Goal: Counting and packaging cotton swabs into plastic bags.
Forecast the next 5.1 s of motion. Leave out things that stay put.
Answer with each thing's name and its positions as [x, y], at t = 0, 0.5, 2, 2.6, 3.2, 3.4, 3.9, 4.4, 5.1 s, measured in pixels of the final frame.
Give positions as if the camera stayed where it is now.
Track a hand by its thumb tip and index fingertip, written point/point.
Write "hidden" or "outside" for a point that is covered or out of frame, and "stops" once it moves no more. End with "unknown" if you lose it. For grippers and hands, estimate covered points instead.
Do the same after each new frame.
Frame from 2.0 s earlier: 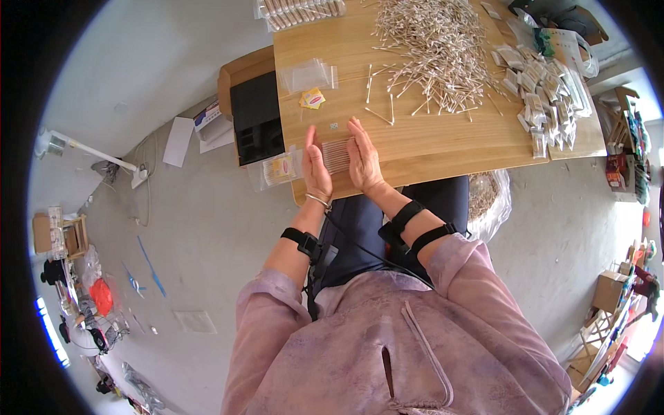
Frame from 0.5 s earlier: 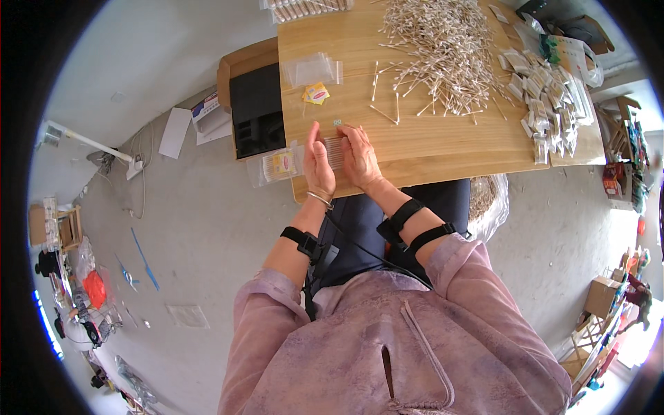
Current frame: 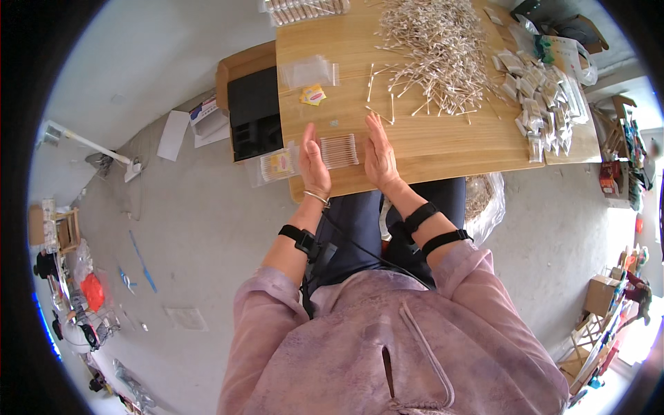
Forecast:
left hand: [305, 141]/[310, 124] [303, 140]/[310, 125] [351, 189]/[332, 160] [352, 183]/[330, 153] [355, 176]/[331, 150] [355, 176]/[331, 150] [353, 169]/[329, 146] [350, 164]/[329, 144] [346, 160]/[330, 144]
right hand: [360, 141]/[364, 117] [328, 176]/[342, 136] [333, 182]/[340, 134] [336, 180]/[340, 134] [339, 174]/[341, 133] [338, 175]/[340, 134] [337, 169]/[340, 133] [330, 180]/[339, 134] [328, 185]/[339, 134]

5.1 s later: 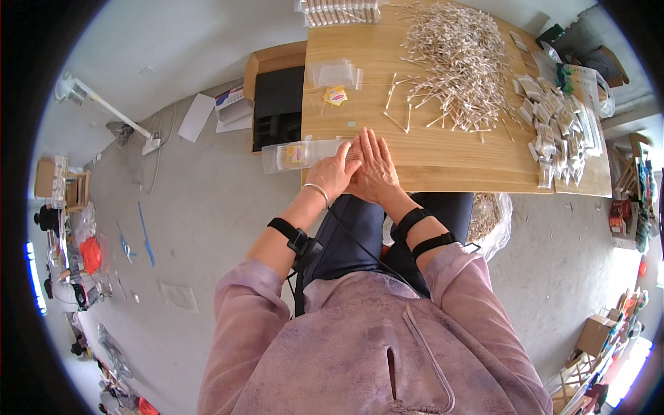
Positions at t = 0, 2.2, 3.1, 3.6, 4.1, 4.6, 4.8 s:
bunch of cotton swabs: [352, 148] [332, 152] [329, 154] [327, 156] [314, 155] stops
clear plastic bag with yellow label: [288, 156] [288, 156] [288, 156] [297, 155] [302, 157] [298, 158] [295, 156]
left hand: [360, 161]/[347, 144] [312, 138]/[324, 126] [320, 147]/[317, 127] [289, 155]/[272, 141] [288, 153]/[285, 144] [272, 148]/[278, 138] [270, 149]/[284, 136]
right hand: [339, 183]/[357, 136] [328, 164]/[343, 136] [326, 171]/[338, 142] [322, 171]/[337, 139] [311, 172]/[326, 138] [313, 165]/[328, 134] [325, 143]/[335, 121]

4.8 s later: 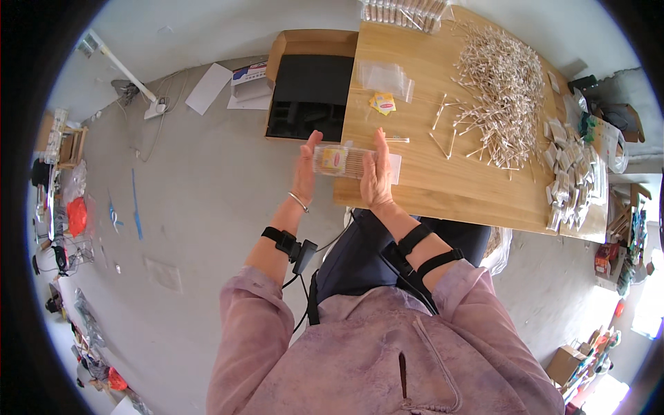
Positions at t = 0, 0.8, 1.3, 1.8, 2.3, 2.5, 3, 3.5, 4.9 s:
bunch of cotton swabs: [345, 162] [330, 159] stops
bunch of cotton swabs: hidden hidden hidden hidden [436, 148] [432, 147] [428, 148] [429, 159] [432, 174]
left hand: [302, 145]/[315, 131] [310, 149]/[316, 129] [323, 147]/[319, 132] [396, 153]/[397, 148] [431, 156]/[434, 145] [428, 113]/[429, 99] [417, 135]/[415, 134] [433, 143]/[432, 134] [429, 186]/[435, 157]
right hand: [366, 152]/[379, 130] [346, 150]/[353, 128] [341, 156]/[346, 134] [429, 152]/[447, 142] [441, 154]/[443, 151] [442, 155]/[443, 154] [442, 155]/[442, 153] [443, 157]/[444, 154] [460, 153]/[460, 146]

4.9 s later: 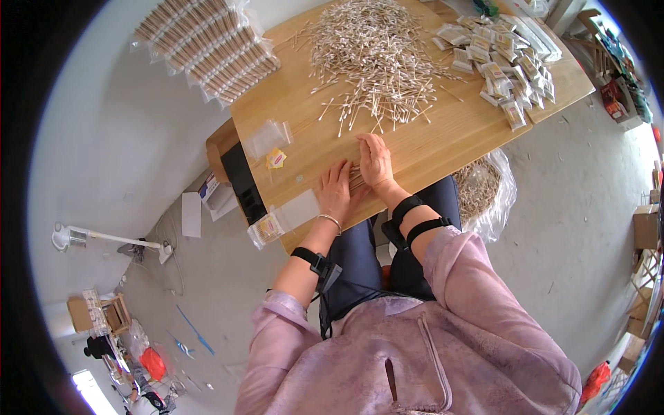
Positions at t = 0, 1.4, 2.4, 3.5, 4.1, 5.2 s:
bunch of cotton swabs: [355, 178] [345, 178] [350, 184] [349, 182] [342, 176] [329, 194]
left hand: [363, 188]/[348, 162] [363, 193]/[340, 165] [366, 194]/[349, 171] [361, 190]/[338, 169] [364, 187]/[346, 157] [314, 187]/[301, 173]
right hand: [363, 142]/[359, 137] [369, 147]/[368, 140] [342, 128]/[358, 117] [357, 160]/[354, 145] [363, 170]/[362, 151] [336, 208]/[334, 176]

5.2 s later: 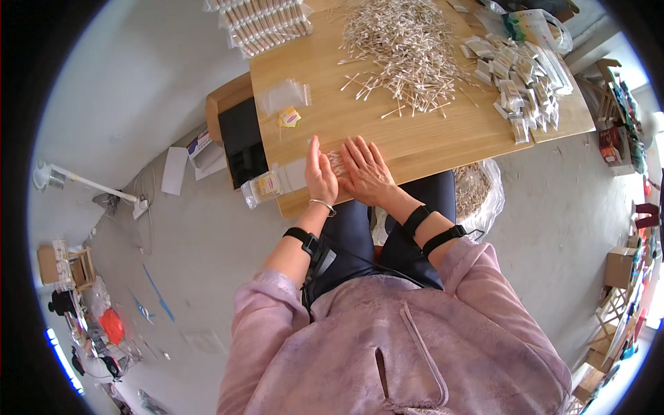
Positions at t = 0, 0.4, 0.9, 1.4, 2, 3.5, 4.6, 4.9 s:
bunch of cotton swabs: [337, 163] [345, 162] [352, 163] [350, 163] [346, 161] [333, 165] stops
left hand: [323, 153]/[313, 136] [334, 150]/[327, 134] [357, 172]/[347, 146] [358, 169]/[339, 141] [355, 169]/[340, 142] [317, 147]/[313, 134] stops
right hand: [341, 178]/[345, 147] [350, 149]/[351, 129] [391, 118]/[396, 104] [354, 141]/[354, 136] [353, 146]/[350, 132] [335, 179]/[339, 149] [342, 145]/[338, 134] [337, 149]/[332, 141]

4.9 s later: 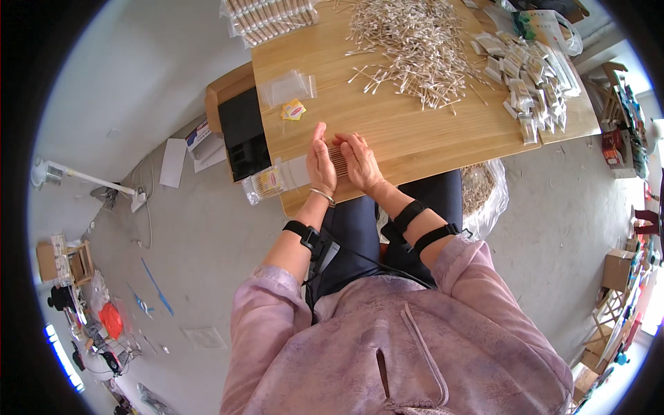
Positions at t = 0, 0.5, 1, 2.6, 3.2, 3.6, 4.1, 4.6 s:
left hand: [318, 141]/[318, 125] [303, 137]/[315, 123] [302, 139]/[312, 125] [306, 145]/[315, 129] [296, 141]/[310, 129] [297, 143]/[307, 136] [349, 145]/[355, 144] [354, 149]/[360, 150]
right hand: [342, 144]/[338, 136] [334, 179]/[339, 146] [344, 158]/[347, 132] [353, 147]/[353, 128] [350, 177]/[348, 169] [355, 162]/[356, 158] [366, 161]/[370, 156] [364, 167]/[364, 164]

